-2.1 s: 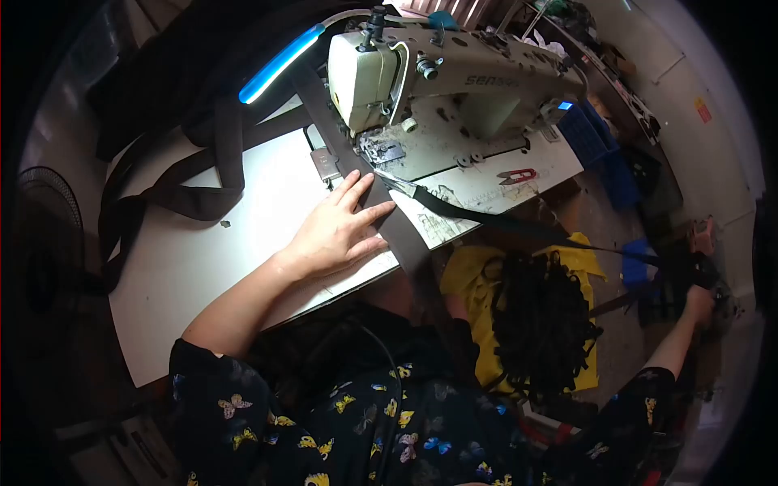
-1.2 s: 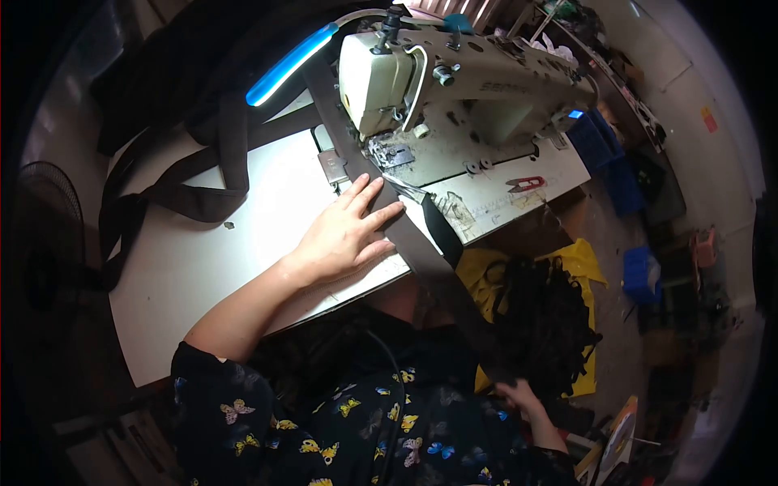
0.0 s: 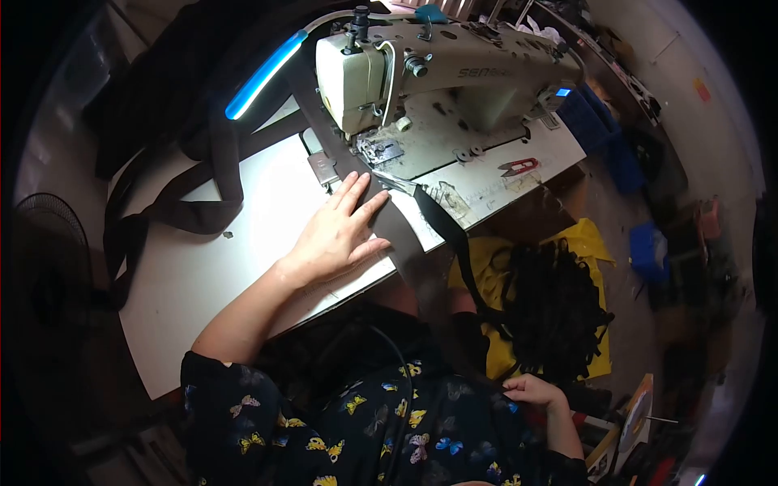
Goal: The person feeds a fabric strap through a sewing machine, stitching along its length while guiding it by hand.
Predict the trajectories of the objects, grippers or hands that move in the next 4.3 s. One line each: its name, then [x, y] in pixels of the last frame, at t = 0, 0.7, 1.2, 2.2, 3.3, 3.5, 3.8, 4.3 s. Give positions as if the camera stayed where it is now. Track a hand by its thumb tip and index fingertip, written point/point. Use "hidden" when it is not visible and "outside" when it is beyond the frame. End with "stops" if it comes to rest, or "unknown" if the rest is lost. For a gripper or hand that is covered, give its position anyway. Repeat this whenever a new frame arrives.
right hand: [503, 401]/[498, 400] [494, 393]/[490, 395] [492, 385]/[489, 387] [474, 323]/[453, 337] [473, 336]/[465, 344] [505, 388]/[502, 390] [513, 403]/[511, 406] [503, 399]/[492, 396]

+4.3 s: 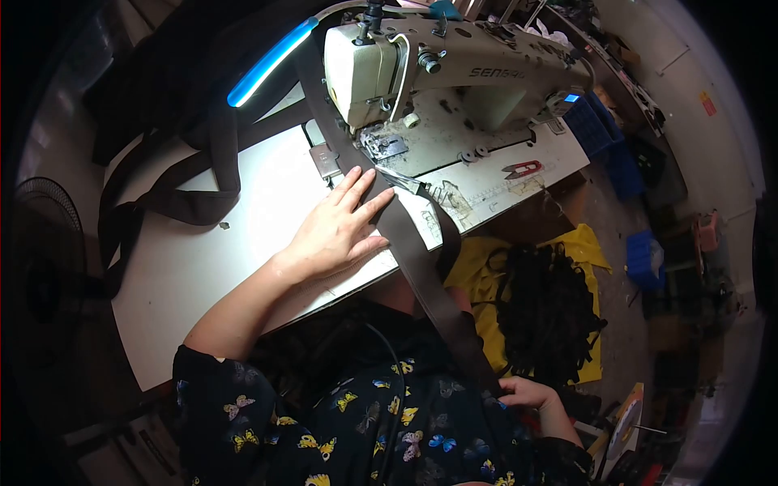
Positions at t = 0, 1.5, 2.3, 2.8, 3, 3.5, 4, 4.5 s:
narrow black binding tape: [449, 231] [449, 231] [449, 231] [449, 231] [449, 231] [449, 231] [449, 231] [495, 230]
right hand: [495, 402]/[485, 399] [501, 396]/[501, 392] [482, 384]/[477, 385] [479, 381]/[475, 383] [479, 377]/[475, 380] [482, 388]/[483, 390] [442, 319]/[435, 306] [561, 279]/[572, 275]

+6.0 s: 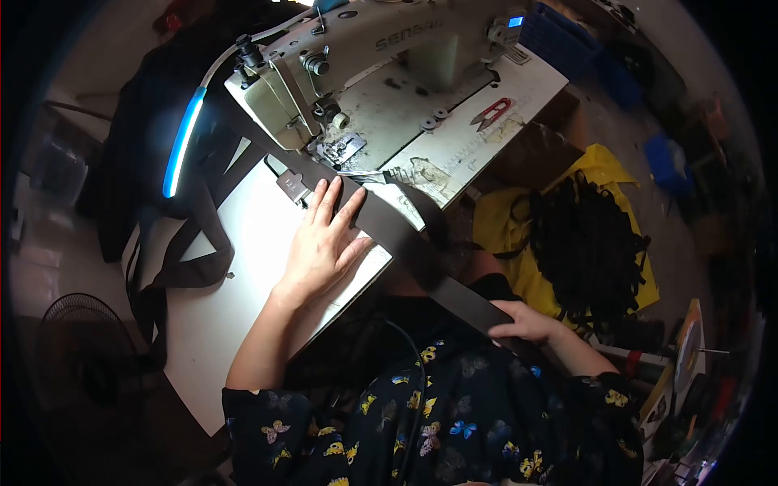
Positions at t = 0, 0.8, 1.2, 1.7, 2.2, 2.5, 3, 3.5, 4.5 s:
wide dark brown fabric strap: [393, 231] [394, 236] [392, 234] [376, 232] [385, 231] [386, 227] [382, 224] [377, 223] [396, 222]
narrow black binding tape: [430, 214] [430, 214] [430, 214] [430, 214] [436, 210] [476, 193] [434, 203] stops
right hand: [491, 335]/[479, 320] [528, 370]/[524, 365] [540, 332]/[538, 322] [465, 352]/[447, 343] [450, 251]/[450, 224] [586, 272]/[590, 266] [536, 139]/[543, 140] outside [500, 316]/[499, 308]

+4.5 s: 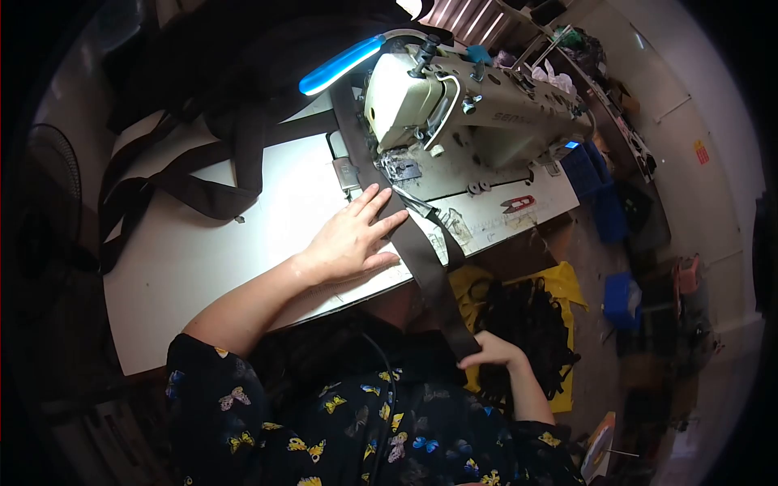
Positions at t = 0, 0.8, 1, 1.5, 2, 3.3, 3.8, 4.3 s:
right hand: [459, 367]/[457, 360] [468, 401]/[460, 401] [466, 404]/[458, 404] [467, 402]/[459, 403] [464, 399]/[459, 403] [437, 374]/[439, 365] [465, 419]/[464, 419] [458, 278]/[461, 263]

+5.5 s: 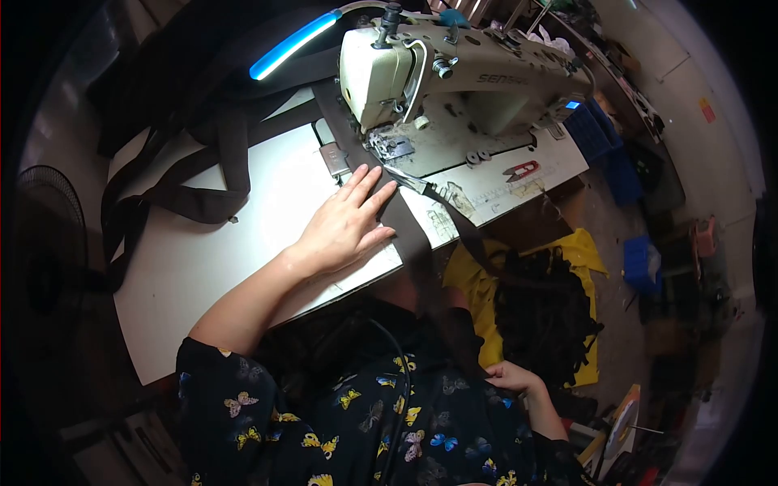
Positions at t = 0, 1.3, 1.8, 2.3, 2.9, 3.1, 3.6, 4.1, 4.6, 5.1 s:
wide dark brown fabric strap: [406, 231] [407, 230] [408, 233] [408, 232] [379, 194] [373, 183] [339, 121] [372, 170] [391, 204] [401, 231]
heap of dark sewn straps: [202, 63] [202, 63] [202, 63] [202, 63] [235, 48] [241, 38] [263, 29] [243, 23] [185, 61] [185, 61]
left hand: [389, 231]/[392, 185] [390, 232]/[393, 186] [391, 232]/[394, 187] [370, 213]/[376, 165] [279, 77]/[271, 61] [282, 59]/[269, 48] [274, 51]/[259, 37] [276, 36]/[269, 24] [390, 217]/[396, 185] [401, 219]/[407, 183]
right hand: [483, 385]/[478, 386] [478, 369]/[474, 368] [468, 355]/[473, 324] [430, 316]/[455, 264] [409, 274]/[414, 236] [396, 257]/[403, 219] [371, 221]/[386, 178] [378, 224]/[397, 184] [389, 236]/[404, 196] [462, 360]/[465, 356]

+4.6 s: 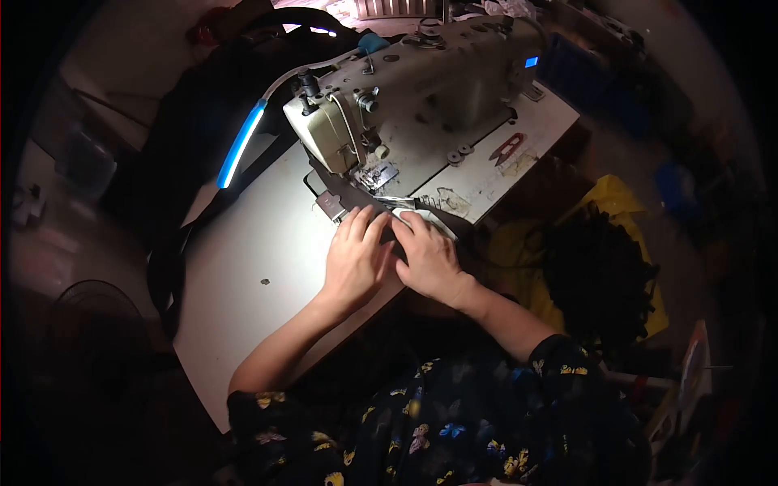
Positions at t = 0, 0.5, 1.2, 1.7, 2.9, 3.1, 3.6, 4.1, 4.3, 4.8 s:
wide dark brown fabric strap: [384, 231] [411, 247] [448, 239] [431, 272] [428, 255] stops
left hand: [386, 242]/[380, 214] [401, 240]/[394, 207] [397, 239]/[399, 211] [396, 240]/[400, 208] [398, 238]/[385, 206] [393, 236]/[386, 206] [403, 243]/[384, 208] stops
right hand: [393, 258]/[394, 219] [511, 348]/[515, 343] [423, 326]/[430, 293] [531, 363]/[536, 358] [521, 351]/[516, 346] [515, 345]/[520, 346] [517, 355]/[520, 355] [518, 353]/[521, 354] [516, 350]/[519, 352] [516, 347]/[516, 348]

